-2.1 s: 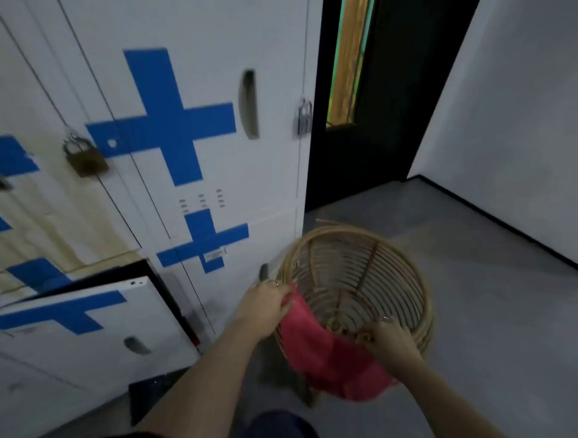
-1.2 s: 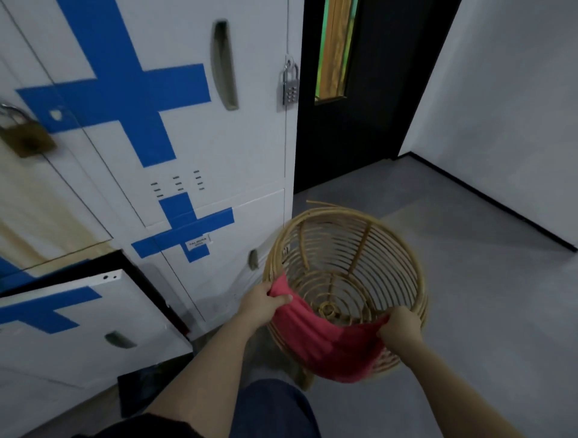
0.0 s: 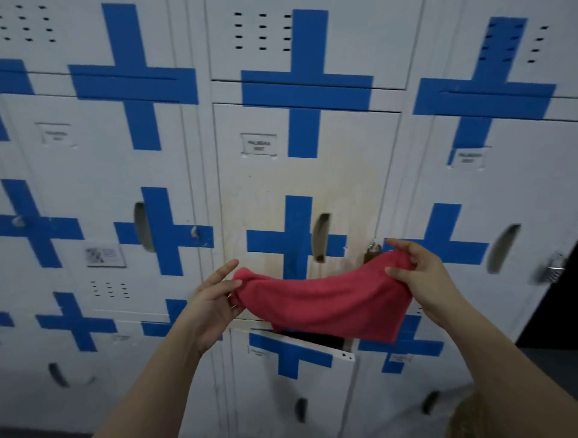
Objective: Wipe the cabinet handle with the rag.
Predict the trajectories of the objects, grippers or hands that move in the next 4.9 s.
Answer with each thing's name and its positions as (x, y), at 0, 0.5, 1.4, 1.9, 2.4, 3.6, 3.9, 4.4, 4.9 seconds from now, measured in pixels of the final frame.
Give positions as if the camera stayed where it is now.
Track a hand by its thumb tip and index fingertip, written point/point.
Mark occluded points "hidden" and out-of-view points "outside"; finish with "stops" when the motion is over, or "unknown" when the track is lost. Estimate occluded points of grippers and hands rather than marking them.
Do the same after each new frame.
red cloth rag: (327, 303) (300, 301) (310, 241) (318, 245) (315, 235) (313, 248) stops
left hand: (244, 280)/(244, 260) (228, 307)/(227, 307) (290, 226)/(282, 217) (308, 235)/(312, 219) (309, 222)/(303, 207) (309, 209)/(300, 210) stops
right hand: (383, 271)/(381, 240) (352, 248)/(341, 222) (331, 225)/(332, 205) (326, 239)/(329, 216) (324, 224)/(339, 205) (327, 240)/(340, 220) (327, 233)/(342, 215) (328, 223)/(346, 203) (325, 227)/(342, 207)

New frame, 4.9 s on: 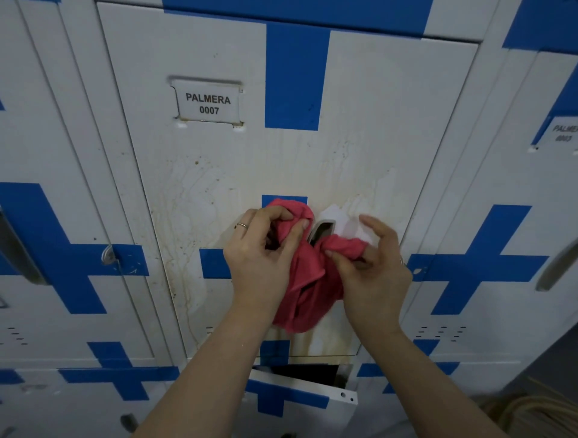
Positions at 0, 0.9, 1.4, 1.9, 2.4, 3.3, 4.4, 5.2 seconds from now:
red cloth rag: (308, 274) (309, 281) (304, 283) (308, 284) (306, 292) (296, 301) (290, 286) (297, 276)
left hand: (301, 217)/(287, 216) (302, 229)/(288, 227) (300, 229)/(288, 226) (298, 241)/(285, 238) (293, 248)/(281, 242) (286, 254)/(274, 247) (268, 249)/(265, 241) (272, 251)/(268, 237)
right hand: (326, 242)/(356, 213) (323, 257)/(349, 231) (321, 278)/(341, 252) (327, 251)/(358, 225) (321, 262)/(345, 251) (314, 287)/(331, 281) (302, 238)/(320, 235) (317, 217)/(330, 220)

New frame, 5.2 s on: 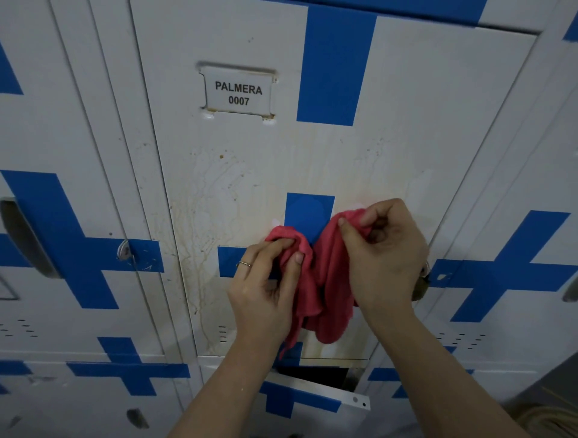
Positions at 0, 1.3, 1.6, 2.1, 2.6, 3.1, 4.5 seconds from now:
red cloth rag: (322, 278) (358, 297) (361, 298) (363, 302) (360, 308) (353, 318) (345, 325)
left hand: (295, 251)/(291, 236) (342, 275)/(337, 260) (357, 247)/(345, 236) (355, 239)/(343, 236) (349, 252)/(337, 254) (361, 243)/(351, 223) (348, 261)/(336, 235)
right hand: (343, 217)/(362, 221) (377, 274)/(377, 255) (383, 276)/(382, 254) (394, 290)/(401, 263) (386, 288)/(402, 262) (464, 193)/(485, 172) (437, 164)/(476, 121)

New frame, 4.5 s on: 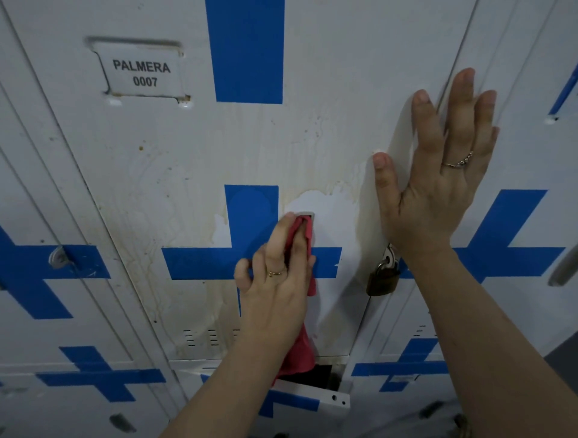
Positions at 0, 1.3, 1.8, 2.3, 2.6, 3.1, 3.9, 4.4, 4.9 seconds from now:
red cloth rag: (303, 325) (298, 329) (315, 313) (325, 278) (331, 278) (328, 287) (318, 314) (317, 324) (318, 318)
left hand: (306, 256)/(293, 228) (305, 275)/(295, 266) (309, 243)/(297, 240) (307, 250)/(301, 231) (316, 230)/(305, 217) (317, 227)/(312, 220) (320, 255)/(307, 248) (311, 294)/(296, 261) (312, 282)/(299, 271)
right hand: (387, 143)/(428, 91) (387, 143)/(427, 92) (388, 158)/(428, 111) stops

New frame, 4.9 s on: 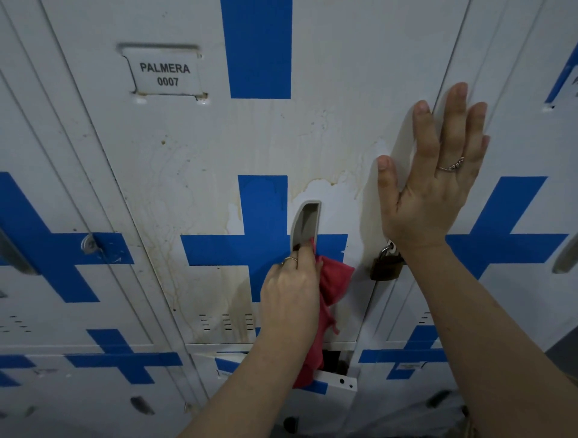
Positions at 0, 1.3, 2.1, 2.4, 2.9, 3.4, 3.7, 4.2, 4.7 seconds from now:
red cloth rag: (325, 303) (292, 295) (274, 302) (268, 294) (272, 321) (268, 336) (290, 325) stops
left hand: (319, 269)/(308, 258) (246, 141)/(227, 97) (248, 149)/(222, 91) (248, 149)/(222, 91) (250, 148)/(222, 92) stops
right hand: (392, 147)/(430, 100) (309, 232)/(297, 210) (269, 260)/(291, 219) (265, 249)/(293, 208) (247, 283)/(280, 240) (252, 274)/(280, 239) (302, 291)/(300, 256) (287, 277)/(306, 276) (297, 309)/(308, 277)

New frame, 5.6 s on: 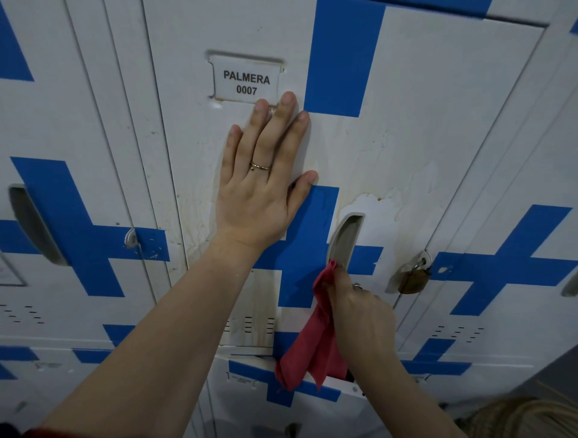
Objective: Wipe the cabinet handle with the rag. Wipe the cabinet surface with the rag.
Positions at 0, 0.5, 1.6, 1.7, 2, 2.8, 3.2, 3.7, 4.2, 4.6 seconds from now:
red cloth rag: (315, 334) (317, 334) (312, 307) (315, 295) (317, 292) (344, 298) (352, 308) (343, 274) (355, 268) (291, 261)
left hand: (307, 160)/(291, 107) (307, 160)/(293, 107) (306, 161)/(290, 108) (306, 162)/(290, 109) (306, 160)/(290, 107) (304, 161)/(290, 108) (304, 161)/(288, 108) (304, 165)/(290, 115) (365, 261)/(340, 199) (222, 214)/(230, 224)
right hand: (324, 323)/(336, 290) (322, 281)/(335, 287) (339, 242)/(340, 254) (349, 221)/(349, 237) (347, 214)/(353, 233) (391, 218)/(395, 245) (371, 224)/(377, 238) (359, 189)/(360, 160) (376, 150)/(379, 148) (380, 154)/(384, 156)

